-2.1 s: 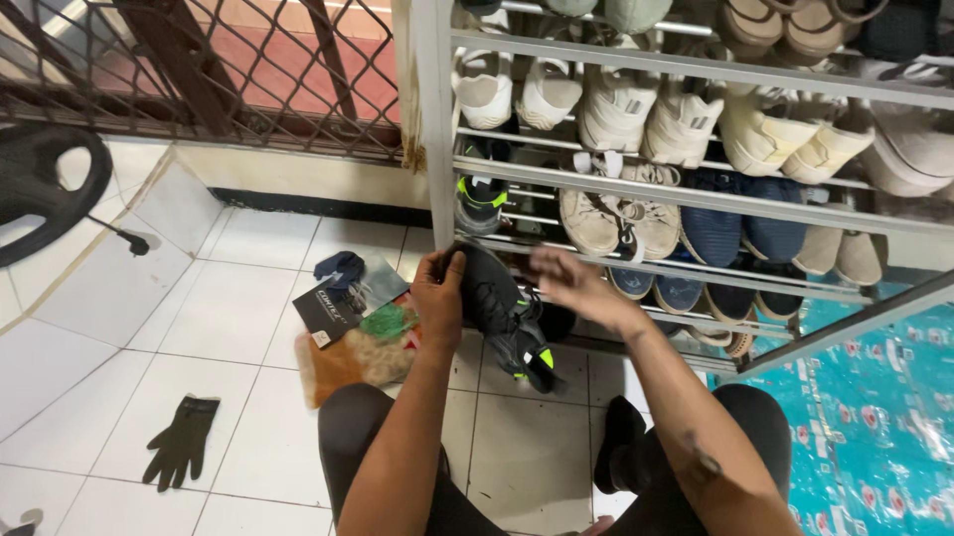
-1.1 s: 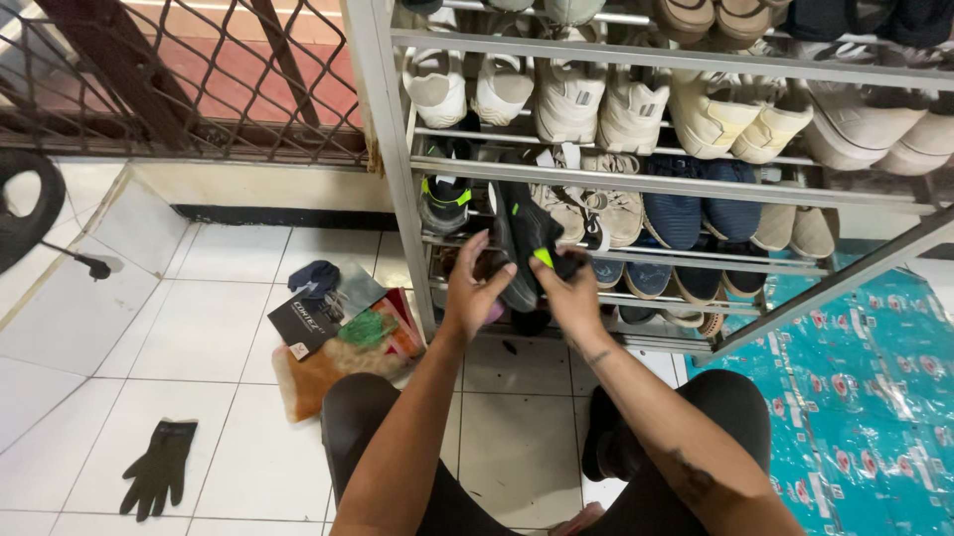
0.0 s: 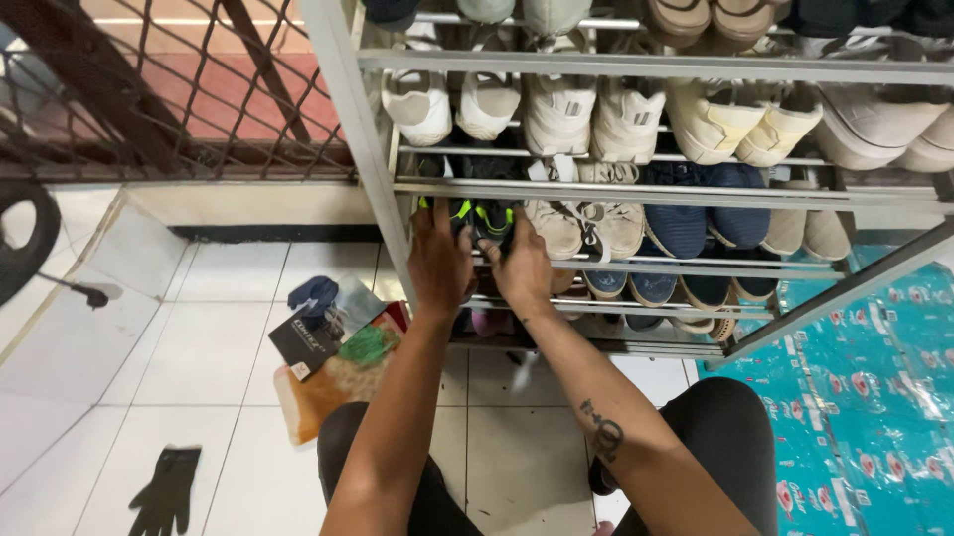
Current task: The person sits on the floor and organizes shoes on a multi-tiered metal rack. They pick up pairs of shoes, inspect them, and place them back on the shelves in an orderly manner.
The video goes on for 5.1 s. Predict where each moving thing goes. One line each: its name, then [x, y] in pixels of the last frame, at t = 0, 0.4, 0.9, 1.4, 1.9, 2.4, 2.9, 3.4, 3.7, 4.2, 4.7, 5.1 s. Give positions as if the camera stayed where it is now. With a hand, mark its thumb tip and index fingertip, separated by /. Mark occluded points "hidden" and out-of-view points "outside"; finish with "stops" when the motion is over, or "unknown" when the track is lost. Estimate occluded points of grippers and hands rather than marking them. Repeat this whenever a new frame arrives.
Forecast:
white strap: [568, 186] [568, 186] [568, 186] [542, 219] [550, 219] [592, 278] [593, 182] [572, 148] [545, 140] [557, 175] stops
beige lace-up sneaker: [553, 213] [553, 213] [553, 213] [553, 213] [553, 213] [553, 213] [553, 213] [553, 213] [553, 213] [553, 213] [536, 214] [533, 212]
beige lace-up sneaker: [614, 211] [614, 211] [614, 211] [614, 211] [614, 211] [614, 211] [614, 211] [614, 211] [614, 211] [614, 211] [594, 215] [596, 214]
left hand: [463, 231]/[440, 196] [461, 243]/[431, 201] [540, 262]/[531, 243] [543, 255]/[524, 226] [560, 250]/[548, 229] [565, 262]/[576, 231] [549, 196]/[535, 180] [527, 170]/[510, 167] [526, 170]/[514, 161] [507, 203]/[508, 191] [535, 243]/[533, 258] [534, 232]/[531, 240]
right hand: [483, 244]/[522, 207] [494, 236]/[519, 205] [597, 250]/[610, 249] [561, 267]/[565, 252] [561, 266]/[565, 253] [577, 307]/[577, 301] [674, 198]/[673, 183] [650, 143]/[658, 128] [614, 106]/[620, 99] [675, 185]/[677, 181] [612, 237]/[605, 259] [601, 239]/[590, 251]

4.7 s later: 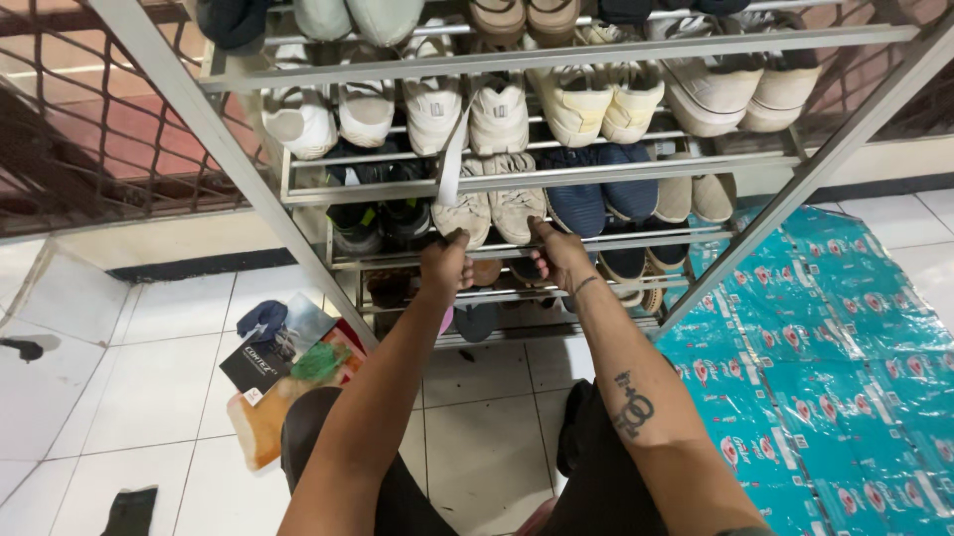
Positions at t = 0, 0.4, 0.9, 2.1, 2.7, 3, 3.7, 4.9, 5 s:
beige lace-up sneaker: [462, 205] [462, 204] [464, 224] [415, 358] [485, 353] [493, 317] [485, 333] [470, 301] [461, 293]
beige lace-up sneaker: [516, 199] [518, 198] [542, 217] [516, 242] [514, 264] [457, 242] [453, 226] [456, 206] [456, 206]
left hand: [464, 233]/[466, 247] [463, 223]/[464, 232] [459, 251]/[464, 261] [393, 341]/[386, 330] [451, 357]/[440, 336] [470, 327]/[454, 317] [476, 333]/[455, 324] [409, 287]/[407, 279] [396, 284]/[399, 276]
right hand: [533, 217]/[531, 239] [523, 221]/[518, 234] [561, 251]/[552, 263] [584, 234]/[588, 245] [573, 213]/[559, 232] [496, 258]/[498, 243] [461, 275]/[460, 258] [514, 259]/[505, 238] [532, 276]/[522, 254]

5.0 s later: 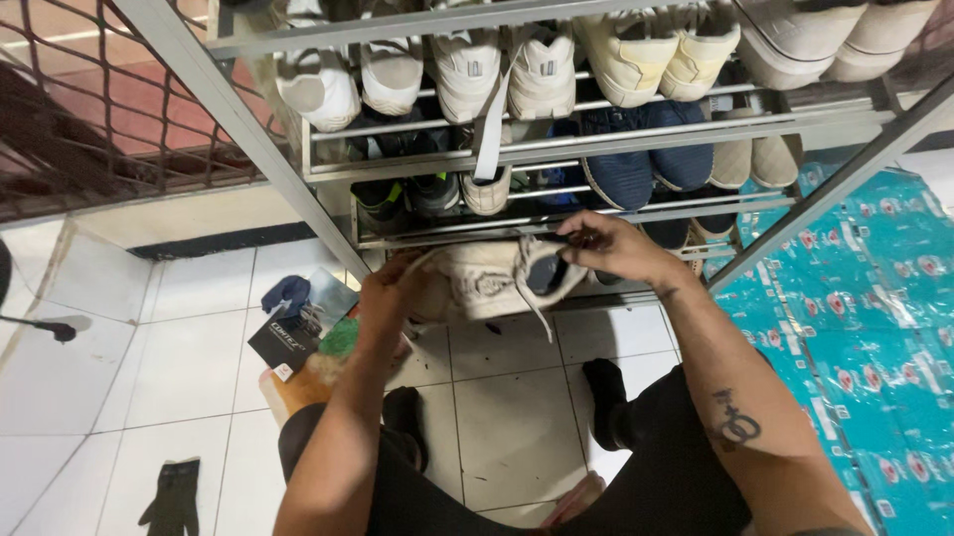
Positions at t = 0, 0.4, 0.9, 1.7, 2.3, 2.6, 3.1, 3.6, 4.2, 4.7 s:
beige lace-up sneaker: [492, 280] [495, 278] [530, 270] [580, 184] [552, 157] [541, 164] [536, 164] [544, 172] stops
navy blue sneaker: [616, 159] [616, 159] [616, 159] [616, 159] [616, 159] [616, 159] [616, 159] [616, 159] [608, 162] [645, 189]
left hand: [421, 270]/[423, 260] [419, 262]/[429, 261] [428, 249]/[436, 256] [453, 262]/[448, 253] [504, 240]/[484, 211] [508, 233]/[489, 200] [505, 236]/[491, 204] [495, 244]/[486, 221] [491, 243]/[488, 226] [492, 247]/[489, 230]
right hand: [569, 259]/[557, 234] [569, 310]/[565, 250] [598, 295]/[616, 274] [584, 216]/[598, 213] [537, 193]/[557, 184] [542, 198]/[561, 174] [542, 201]/[565, 171] [554, 195]/[578, 165] [618, 181]/[646, 173] [673, 218]/[674, 206]

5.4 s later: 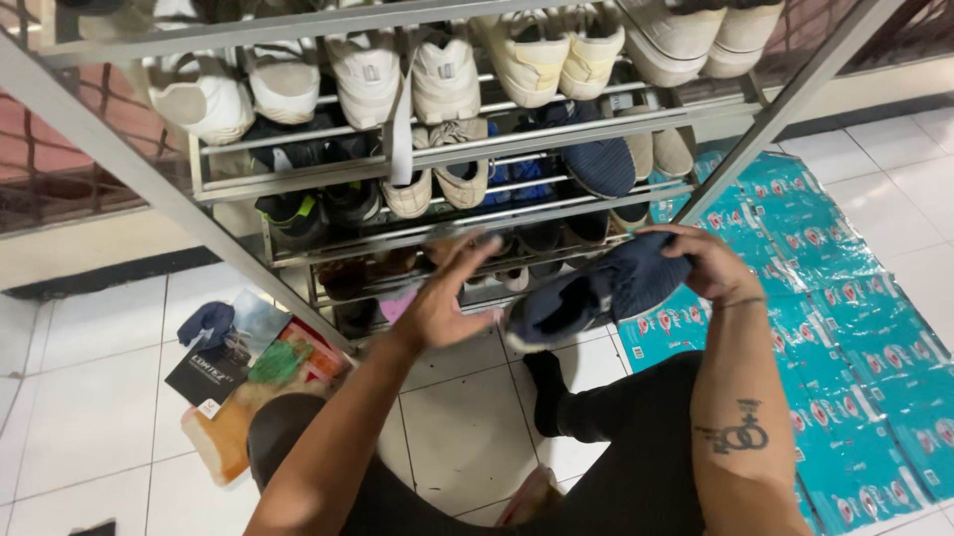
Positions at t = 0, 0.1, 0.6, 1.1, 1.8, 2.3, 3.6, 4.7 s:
navy blue sneaker: [599, 292] [589, 295] [541, 284] [491, 306] [543, 323] [572, 343] [543, 294] [516, 270]
navy blue sneaker: [596, 150] [596, 150] [596, 150] [590, 146] [612, 246] [611, 268] [533, 183] [529, 150]
left hand: [496, 316]/[495, 240] [509, 343]/[517, 274] [496, 353]/[493, 327] [459, 358]/[462, 333] [508, 371]/[514, 354] [518, 376]/[528, 355] [533, 331]/[527, 313] [499, 314]/[486, 293]
right hand: [670, 253]/[643, 234] [646, 246]/[627, 229] [599, 209]/[590, 207] [624, 164]/[619, 169] [692, 207]/[679, 227] [657, 213]/[654, 234] [556, 237]/[557, 213] [538, 173]/[551, 141]

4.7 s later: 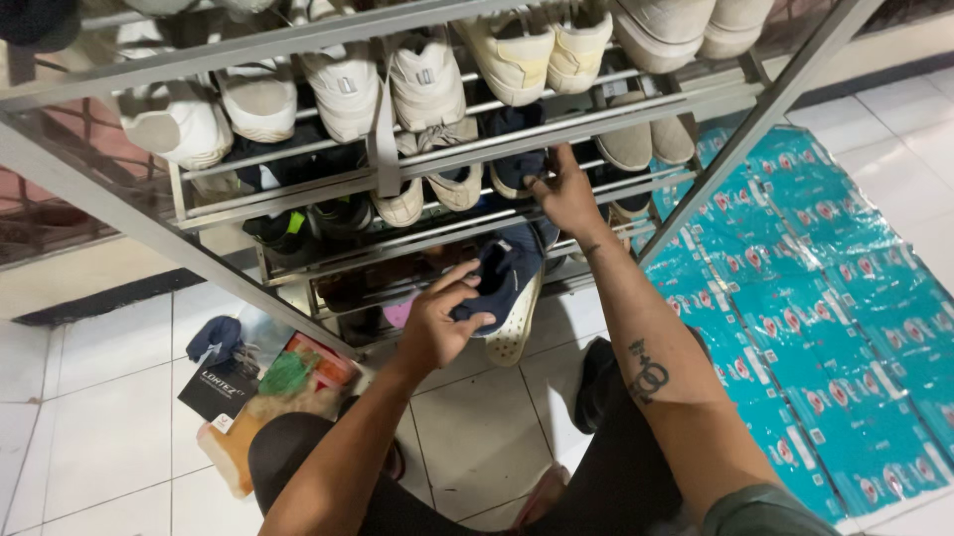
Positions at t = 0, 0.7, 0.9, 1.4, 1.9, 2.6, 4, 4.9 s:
navy blue sneaker: [504, 280] [544, 285] [579, 280] [635, 244] [605, 214] [562, 158] [569, 143] [569, 143]
left hand: [493, 322]/[479, 301] [522, 320]/[512, 301] [559, 317]/[542, 298] [646, 337]/[649, 318] [604, 290]/[596, 237] [526, 184]/[503, 156] [530, 191]/[507, 153] [531, 197]/[508, 150]
right hand: [526, 175]/[538, 141] [596, 281]/[562, 316] [615, 298]/[575, 310] [644, 311]/[645, 272] [632, 245]/[612, 220] [592, 150]/[586, 151] [660, 148]/[642, 163] [651, 148]/[670, 167]

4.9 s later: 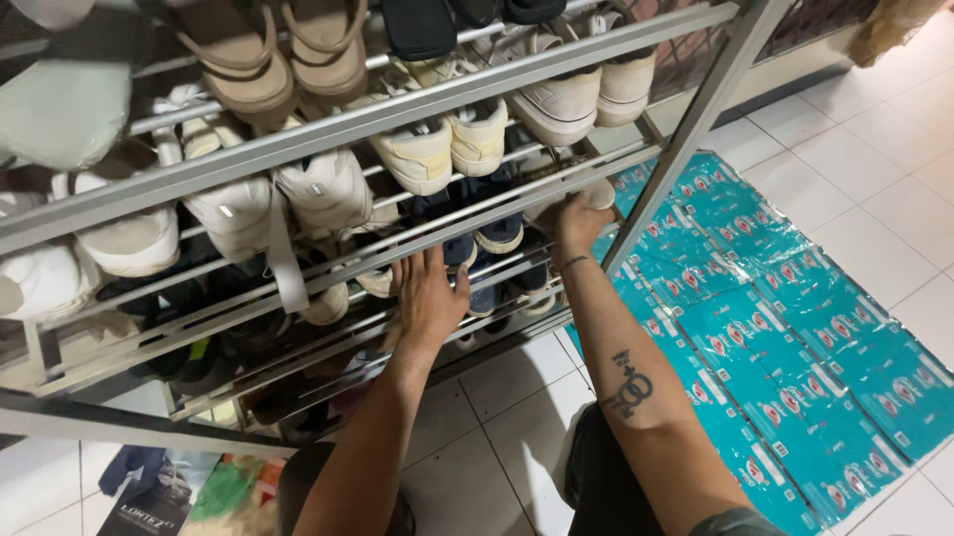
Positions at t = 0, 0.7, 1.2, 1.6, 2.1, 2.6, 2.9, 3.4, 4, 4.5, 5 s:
beige quilted loafer with chain: [552, 194] [544, 196] [567, 237] [607, 306] [569, 409] [583, 399] [590, 387] [573, 328] [604, 270] [577, 188] [576, 177]
beige quilted loafer with chain: [593, 186] [593, 183] [618, 217] [643, 254] [555, 336] [543, 341] [549, 327] [510, 290] stops
left hand: [466, 271]/[435, 228] [469, 273]/[436, 226] [467, 290]/[447, 246] [534, 328]/[510, 273] [529, 373]/[525, 336] [545, 388]/[549, 356] [560, 387]/[559, 354] [545, 341]/[540, 310] [535, 324]/[527, 302] [527, 325]/[523, 304] [525, 320]/[524, 302]
right hand: [583, 190]/[604, 206] [579, 194]/[609, 197] [619, 251]/[639, 251] [689, 283]/[696, 271] [598, 318]/[593, 302] [577, 285]/[585, 261] [592, 256]/[601, 250] [581, 360]/[619, 295] [620, 296]/[611, 304] [595, 193]/[591, 180] [591, 195]/[615, 178]

